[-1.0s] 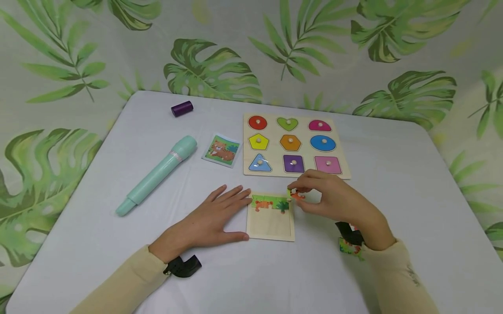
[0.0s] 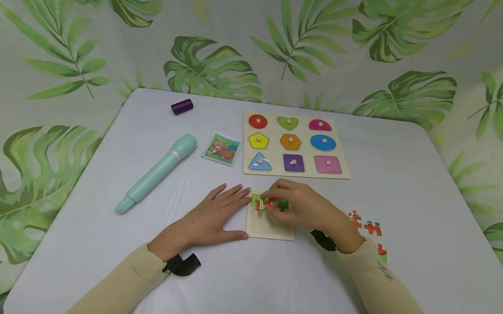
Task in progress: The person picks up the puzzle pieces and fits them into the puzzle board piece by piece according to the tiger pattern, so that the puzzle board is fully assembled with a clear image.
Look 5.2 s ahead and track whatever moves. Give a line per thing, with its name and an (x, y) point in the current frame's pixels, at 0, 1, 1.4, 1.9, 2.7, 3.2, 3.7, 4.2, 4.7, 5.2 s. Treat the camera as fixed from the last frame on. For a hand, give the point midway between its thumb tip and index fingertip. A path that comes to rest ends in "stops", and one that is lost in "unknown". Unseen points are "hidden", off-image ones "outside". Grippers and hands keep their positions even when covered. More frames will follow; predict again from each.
jigsaw piece with tiger cheek and green edge: (265, 204) (258, 213) stops
right hand: (268, 206) (260, 214) (260, 214) (259, 214) (283, 209) (315, 211) (342, 216) (349, 219) (357, 221) (357, 221)

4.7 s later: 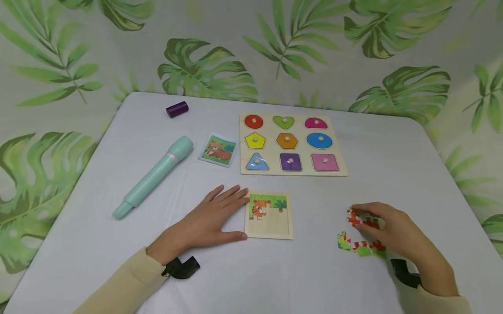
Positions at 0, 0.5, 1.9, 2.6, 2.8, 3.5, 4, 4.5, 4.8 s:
orange cross-shaped jigsaw piece: (354, 218) (353, 218) (340, 208) (307, 200) (300, 205) (285, 208) (275, 212) (270, 215) (268, 216)
right hand: (355, 217) (356, 217) (344, 208) (311, 201) (304, 204) (289, 207) (279, 212) (274, 215) (271, 216)

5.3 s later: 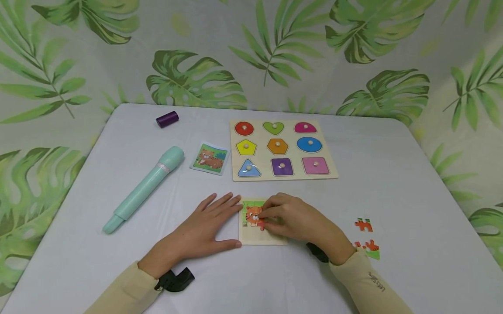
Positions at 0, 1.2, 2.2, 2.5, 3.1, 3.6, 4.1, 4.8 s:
right hand: (265, 223) (300, 218) (348, 222) (356, 224) (364, 226) (363, 227) (365, 227) (362, 223)

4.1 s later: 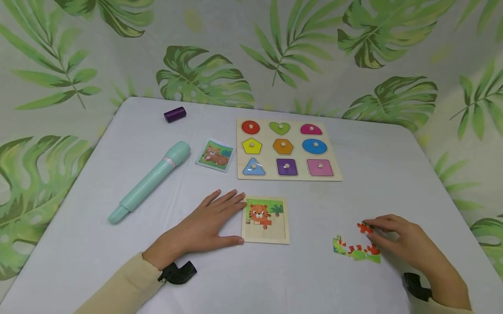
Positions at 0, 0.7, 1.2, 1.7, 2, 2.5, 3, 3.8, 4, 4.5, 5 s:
jigsaw piece with striped tiger back: (365, 228) (361, 223) (350, 214) (335, 207) (323, 205) (305, 203) (291, 207) (277, 217) stops
right hand: (368, 231) (364, 226) (353, 218) (339, 210) (327, 207) (309, 206) (295, 210) (280, 219) stops

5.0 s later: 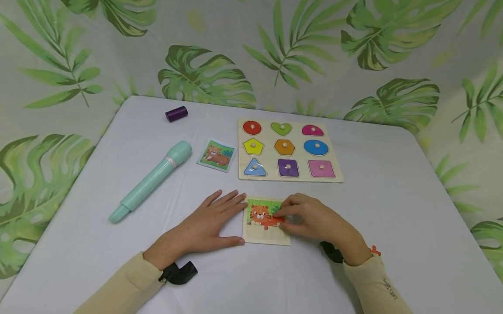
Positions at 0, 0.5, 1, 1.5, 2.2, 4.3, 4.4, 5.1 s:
right hand: (280, 223) (279, 221) (280, 221) (294, 216) (317, 223) (338, 234) stops

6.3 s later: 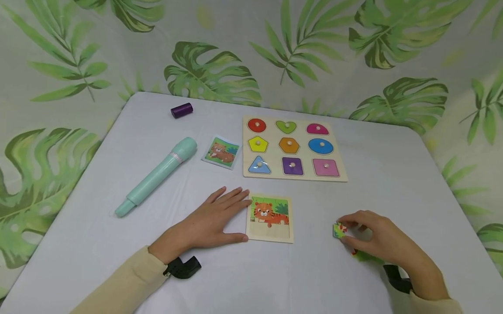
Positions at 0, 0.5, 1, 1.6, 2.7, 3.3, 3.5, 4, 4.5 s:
green corner jigsaw piece with tiger paw: (340, 230) (330, 219) (322, 212) (307, 208) (280, 214) (267, 219) (264, 222) (260, 225) (258, 227)
right hand: (343, 231) (334, 221) (324, 215) (310, 210) (283, 217) (271, 219) (268, 221) (263, 225) (262, 226)

